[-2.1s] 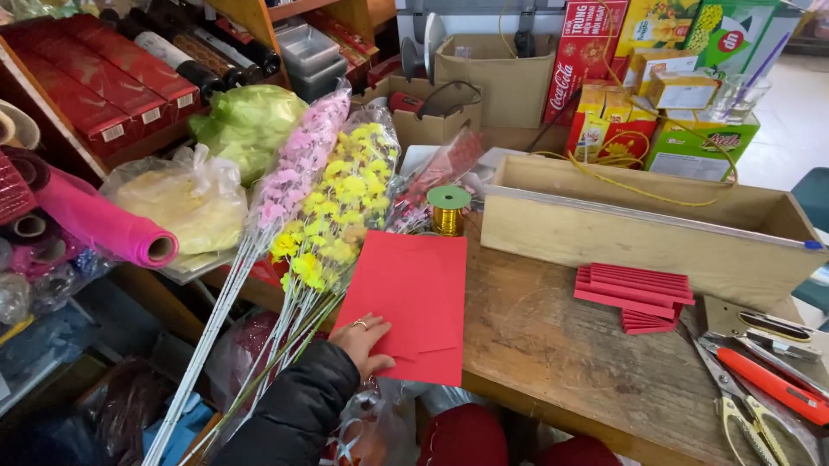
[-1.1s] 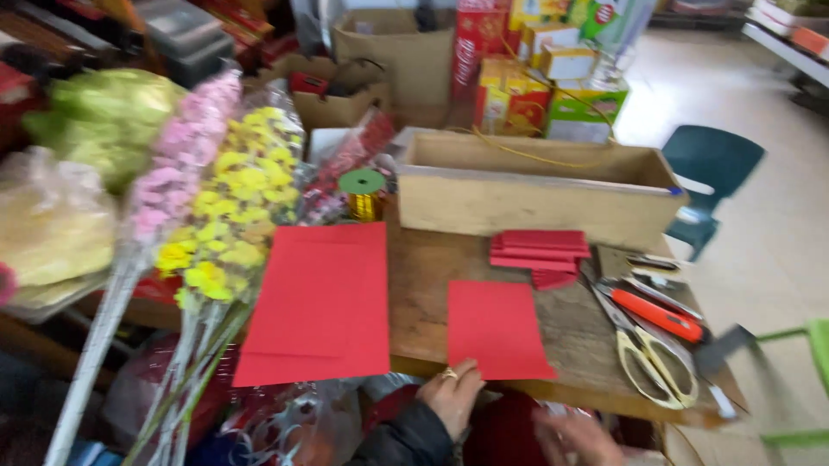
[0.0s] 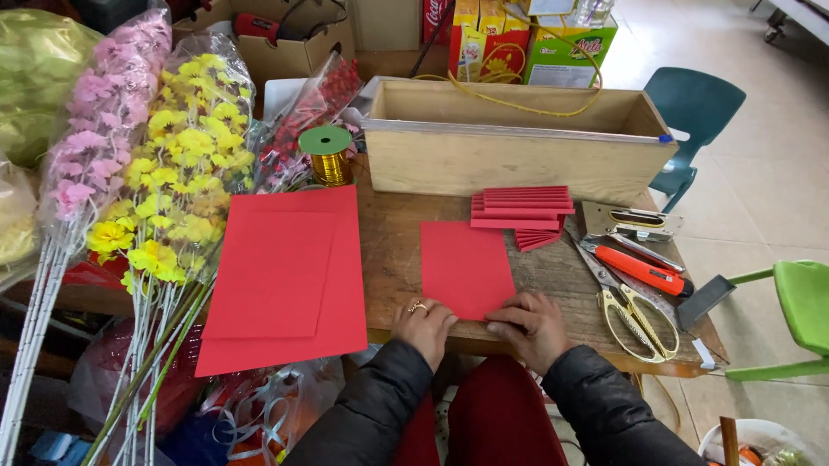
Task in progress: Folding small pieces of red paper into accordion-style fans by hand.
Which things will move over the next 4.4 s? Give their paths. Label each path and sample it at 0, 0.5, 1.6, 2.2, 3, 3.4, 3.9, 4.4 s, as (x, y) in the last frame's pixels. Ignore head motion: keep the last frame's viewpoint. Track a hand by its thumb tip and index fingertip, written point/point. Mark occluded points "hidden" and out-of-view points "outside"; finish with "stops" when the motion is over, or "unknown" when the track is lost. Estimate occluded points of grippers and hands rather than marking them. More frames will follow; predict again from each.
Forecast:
small red paper sheet: (466, 269) (468, 267) (467, 267) (467, 266) (468, 269) (466, 271) (466, 271) (478, 311)
left hand: (457, 319)/(448, 319) (498, 368)/(482, 316) (487, 374)/(478, 314) (486, 376)/(477, 314) (516, 377)/(499, 311) (458, 378)/(429, 310) (440, 371)/(423, 312) (470, 432)/(477, 395)
right hand: (491, 324)/(489, 319) (488, 315)/(489, 316) (479, 361)/(484, 315) (479, 354)/(483, 314) (506, 354)/(513, 317) (509, 352)/(513, 315) (521, 365)/(530, 328) (498, 368)/(495, 375)

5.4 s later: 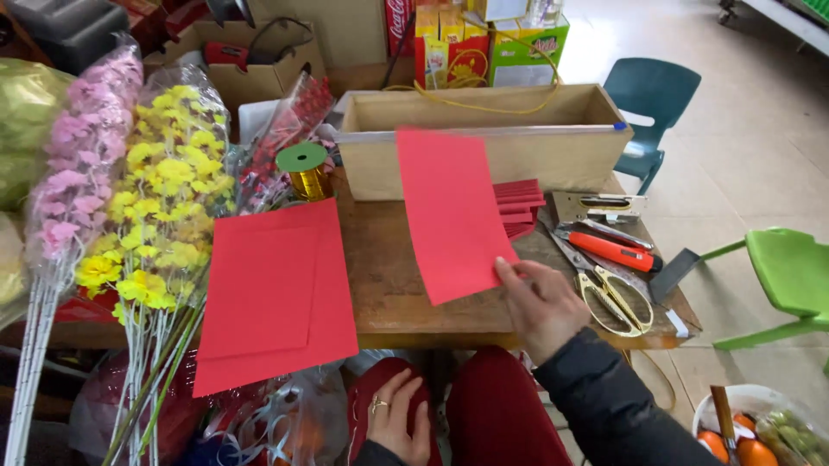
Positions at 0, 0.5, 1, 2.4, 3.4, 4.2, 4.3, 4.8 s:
small red paper sheet: (453, 214) (449, 275) (453, 266) stops
left hand: (421, 402)/(419, 378) (444, 328)/(453, 313) (447, 307)/(451, 301) (487, 353)/(456, 307) (494, 362)/(468, 309) (503, 368)/(475, 307) stops
right hand: (505, 292)/(500, 265) (489, 318)/(478, 306) (477, 303)/(474, 298) (488, 319)/(481, 302) (500, 308)/(492, 304) stops

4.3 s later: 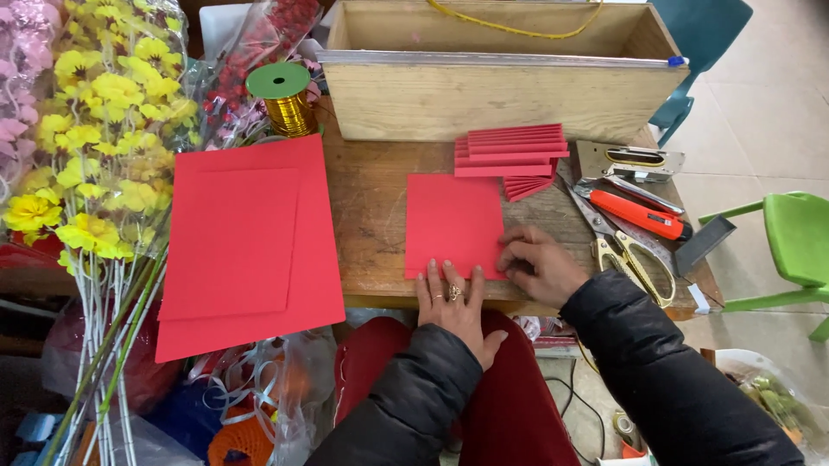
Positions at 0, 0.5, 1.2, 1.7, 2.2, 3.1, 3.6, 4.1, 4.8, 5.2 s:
small red paper sheet: (455, 227) (453, 225) (454, 225) (453, 224) (452, 226) (466, 269) (459, 215) (455, 244) (453, 231) (453, 229)
left hand: (502, 338)/(477, 270) (501, 336)/(476, 270) (499, 334)/(477, 269) (495, 331)/(477, 268) (477, 337)/(457, 267) (474, 395)/(477, 347) (434, 374)/(422, 337) (457, 306)/(452, 284) (454, 271)/(450, 265) (455, 277)/(450, 270)
right hand: (509, 271)/(499, 267) (509, 270)/(499, 266) (491, 294)/(482, 267) (509, 303)/(501, 269) (511, 303)/(504, 270) (492, 324)/(480, 334) (520, 286)/(516, 266) (509, 290)/(501, 273) (485, 263)/(485, 256) (486, 266)/(488, 261)

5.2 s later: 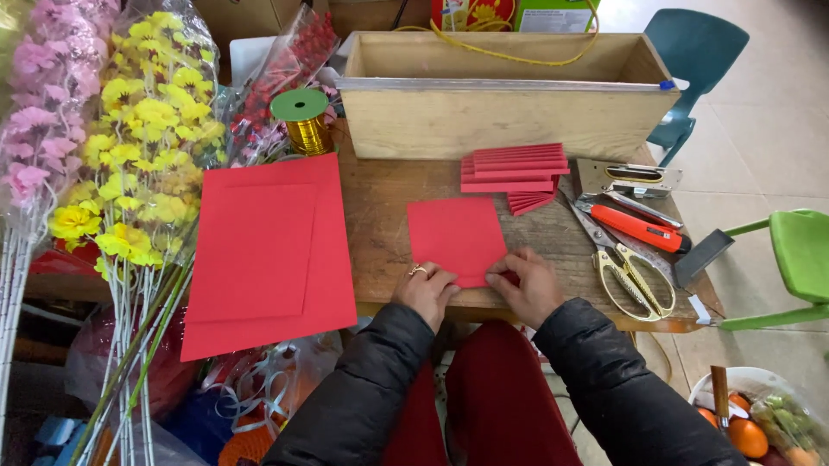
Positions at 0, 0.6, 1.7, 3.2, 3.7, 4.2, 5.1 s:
left hand: (460, 288)/(454, 281) (461, 291)/(454, 287) (491, 334)/(462, 280) (482, 345)/(469, 280) (434, 348)/(422, 297) (447, 372)/(448, 342) (457, 288)/(461, 284)
right hand: (489, 277)/(491, 272) (487, 280)/(488, 277) (501, 305)/(507, 273) (500, 329)/(507, 274) (498, 341)/(511, 298) (494, 305)/(495, 295) (499, 289)/(492, 278)

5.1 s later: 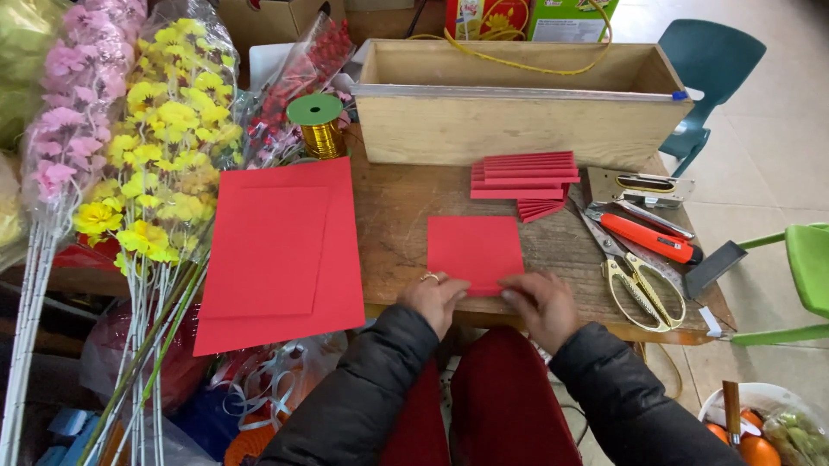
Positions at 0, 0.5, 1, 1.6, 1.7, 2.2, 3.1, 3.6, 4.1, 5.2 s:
small red paper sheet: (474, 255) (474, 256) (475, 258) (475, 259) (473, 258) (474, 257) (474, 255) (474, 259) (471, 298) (476, 259)
left hand: (464, 292)/(469, 288) (468, 297)/(466, 290) (469, 300)/(467, 292) (479, 316)/(469, 291) (486, 329)/(473, 291) (495, 355)/(481, 294) (529, 358)/(509, 293) (455, 355)/(432, 293) (479, 386)/(468, 367) (465, 289)/(469, 286)
right hand: (506, 294)/(499, 283) (503, 290)/(505, 284) (501, 296)/(503, 290) (502, 299)/(502, 293) (503, 300)/(503, 293) (493, 321)/(490, 291) (524, 322)/(525, 293) (525, 328)/(528, 293) (489, 334)/(486, 328) (503, 291)/(498, 285)

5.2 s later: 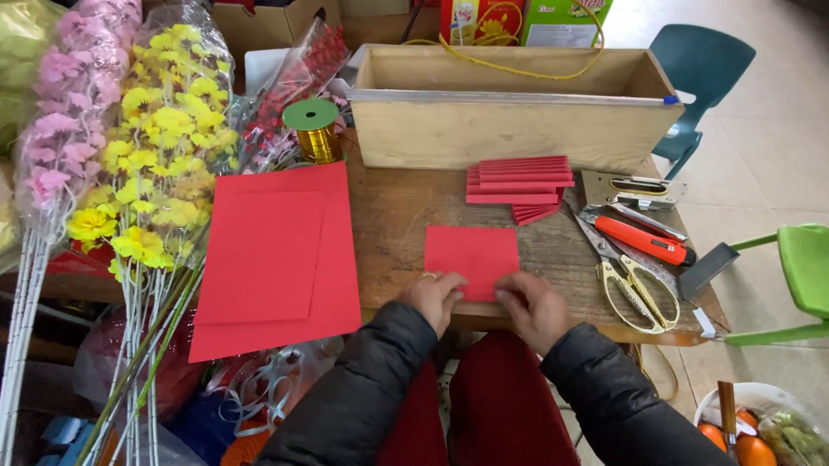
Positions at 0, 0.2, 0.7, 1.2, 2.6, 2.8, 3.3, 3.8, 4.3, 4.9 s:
small red paper sheet: (471, 261) (473, 261) (471, 262) (472, 262) (471, 262) (471, 260) (469, 267) (469, 297) (472, 270) (473, 264)
left hand: (461, 292)/(464, 288) (463, 297)/(462, 290) (463, 300)/(461, 295) (469, 307)/(463, 290) (512, 361)/(503, 295) (504, 367)/(503, 293) (426, 354)/(424, 297) (450, 394)/(468, 358) (471, 322)/(464, 296) (466, 294)/(460, 290)
right hand: (498, 294)/(494, 288) (499, 290)/(499, 287) (500, 292)/(500, 292) (496, 299)/(499, 295) (520, 340)/(514, 299) (523, 341)/(516, 299) (521, 349)/(527, 303) (497, 325)/(501, 320) (513, 304)/(495, 293) (492, 297)/(491, 289)

